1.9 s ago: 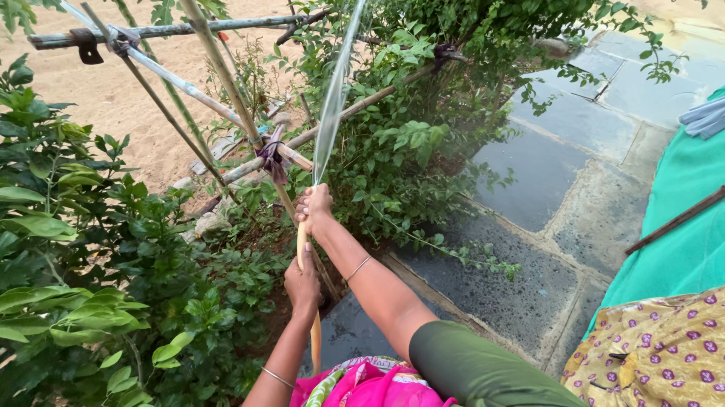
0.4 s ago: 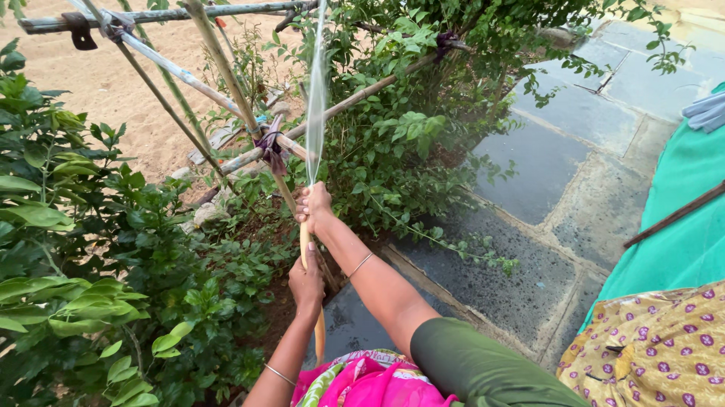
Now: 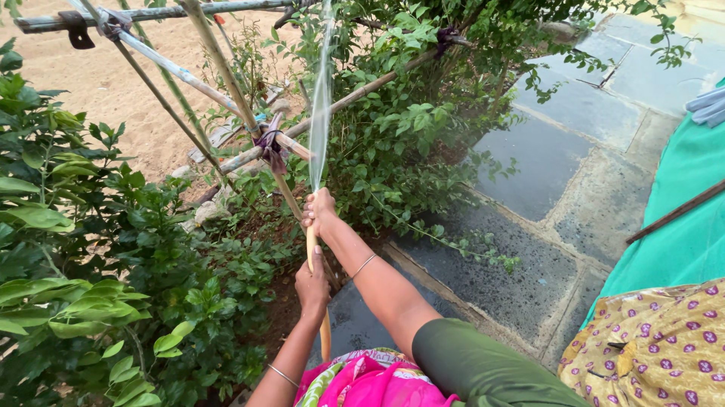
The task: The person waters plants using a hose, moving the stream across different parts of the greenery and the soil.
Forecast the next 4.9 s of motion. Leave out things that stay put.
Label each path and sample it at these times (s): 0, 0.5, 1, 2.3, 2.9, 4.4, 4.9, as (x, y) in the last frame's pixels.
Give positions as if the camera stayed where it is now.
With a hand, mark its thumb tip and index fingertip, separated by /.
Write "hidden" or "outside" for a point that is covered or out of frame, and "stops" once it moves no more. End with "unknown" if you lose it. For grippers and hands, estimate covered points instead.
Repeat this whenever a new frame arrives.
right hand: (318, 193)/(312, 199) (330, 197)/(326, 201) (343, 193)/(335, 196) (339, 183)/(330, 190) (341, 187)/(333, 193) (331, 186)/(323, 192) (331, 187)/(322, 193)

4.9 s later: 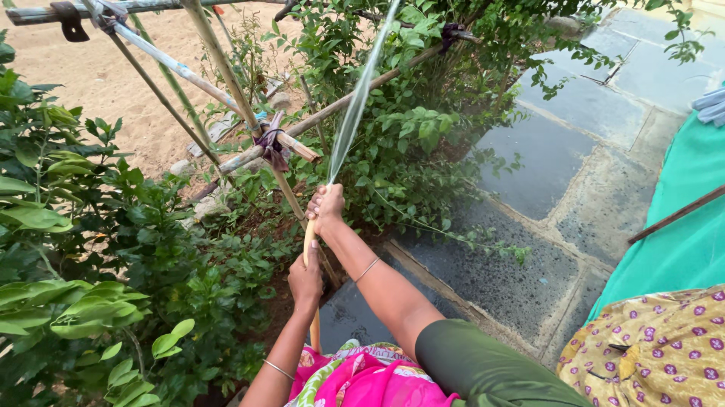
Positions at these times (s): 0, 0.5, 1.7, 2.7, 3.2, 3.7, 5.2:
pale orange garden hose: (308, 236) (310, 236) (315, 240) (323, 250) (327, 254) (332, 253) (343, 251)
left hand: (312, 244)/(320, 265) (312, 244)/(319, 266) (317, 246)/(322, 269) (326, 255)/(328, 277) (331, 260)/(335, 283) (337, 256)/(340, 277) (351, 286)/(345, 295)
right hand: (332, 185)/(323, 192) (333, 185)/(324, 193) (344, 193)/(337, 199) (346, 210)/(344, 212) (347, 212)/(343, 214) (353, 206)/(347, 209) (376, 198)/(373, 198)

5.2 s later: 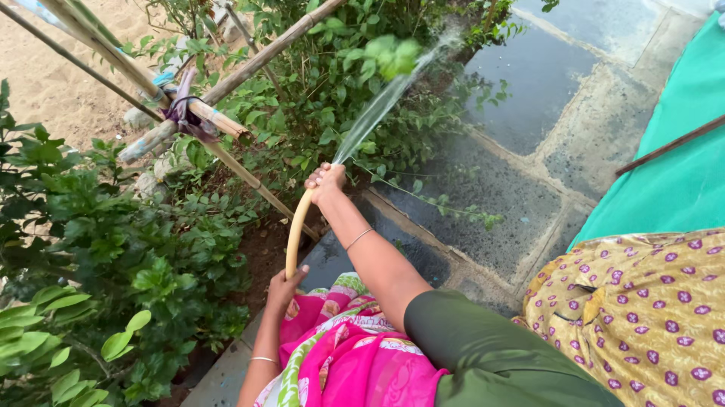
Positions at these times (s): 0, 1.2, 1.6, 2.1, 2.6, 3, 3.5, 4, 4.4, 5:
pale orange garden hose: (296, 230) (255, 256) (243, 261) (259, 255) (283, 244) (285, 242) (298, 239) (304, 235) (306, 240) (307, 241)
left hand: (306, 267)/(303, 274) (227, 300)/(234, 321) (210, 308)/(223, 317) (230, 291)/(245, 298) (263, 272)/(273, 282) (270, 268)/(281, 281) (284, 260)/(292, 274) (293, 256)/(303, 269) (297, 260)/(305, 275) (298, 263)/(306, 278)
right hand: (332, 166)/(328, 168) (280, 175)/(282, 179) (274, 183)/(271, 186) (287, 183)/(281, 186) (303, 187)/(300, 189) (296, 187)/(294, 189) (312, 191)/(310, 193) (317, 183)/(318, 185) (317, 192)/(318, 194) (316, 193)/(315, 196)

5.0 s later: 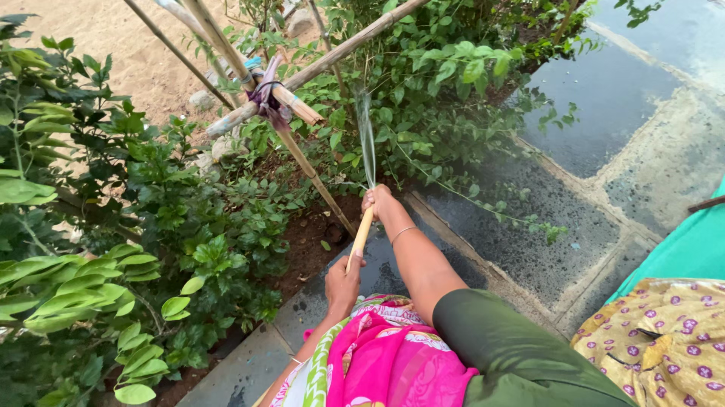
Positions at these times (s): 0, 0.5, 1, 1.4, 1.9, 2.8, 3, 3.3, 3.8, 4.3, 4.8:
right hand: (373, 189)/(373, 192) (382, 189)/(382, 190) (382, 190)/(379, 192) (380, 190)/(378, 192) (383, 190)/(381, 191) (389, 188)/(389, 189) (389, 190)/(388, 190) (388, 190)/(387, 192) (383, 192)/(383, 193) (380, 196)/(379, 197) (382, 199)/(382, 202)

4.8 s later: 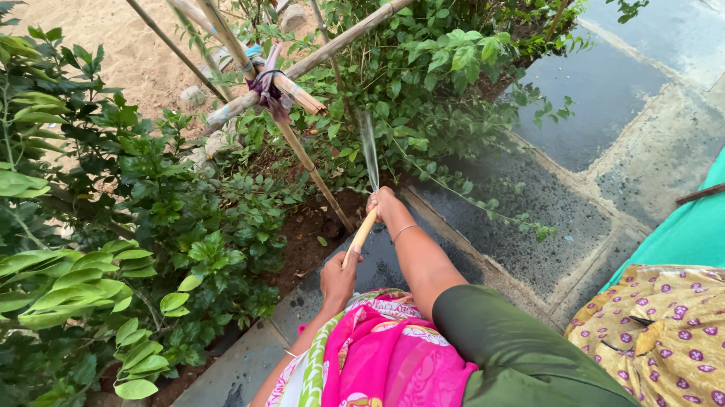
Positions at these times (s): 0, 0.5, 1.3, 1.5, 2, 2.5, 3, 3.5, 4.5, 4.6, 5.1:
pale orange garden hose: (361, 234) (361, 235) (332, 237) (319, 241) (287, 248) (282, 261) (299, 263) (325, 244) (293, 243) (286, 246) (274, 251)
left hand: (356, 248)/(360, 264) (355, 249)/(359, 264) (321, 256)/(327, 269) (304, 259)/(310, 273) (264, 271)/(271, 282) (252, 283)/(259, 293) (271, 283)/(276, 294) (300, 263)/(305, 273) (266, 262)/(271, 273) (257, 266)/(263, 277) (243, 270)/(250, 281)
right hand: (378, 192)/(377, 195) (379, 194)/(379, 197) (364, 193)/(362, 193) (348, 196)/(346, 198) (323, 201)/(321, 203) (318, 216)/(315, 218) (336, 220)/(332, 225) (366, 202)/(362, 204) (340, 201)/(336, 203) (334, 205)/(328, 205) (321, 209)/(316, 210)

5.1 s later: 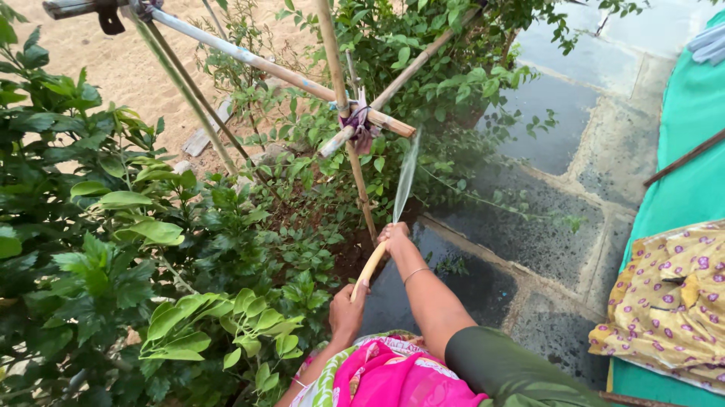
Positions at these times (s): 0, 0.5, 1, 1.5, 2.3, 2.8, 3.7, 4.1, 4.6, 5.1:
pale orange garden hose: (372, 265) (380, 262) (384, 258) (385, 258) (382, 259) stops
left hand: (364, 281)/(366, 293) (375, 278)/(375, 291) (379, 274)/(379, 287) (381, 274)/(381, 287) (378, 275)/(379, 290) (379, 274)/(380, 287) (381, 270)/(381, 284) (380, 271)/(380, 285) (378, 275)/(379, 290) (375, 277)/(376, 292)
right hand: (394, 223)/(391, 223) (401, 220)/(399, 220) (406, 217)/(405, 217) (408, 218)/(406, 218) (406, 215)/(404, 215) (409, 215)/(406, 215) (408, 212)/(407, 212) (408, 210)/(405, 211) (406, 204)/(400, 207) (403, 207)/(399, 207)

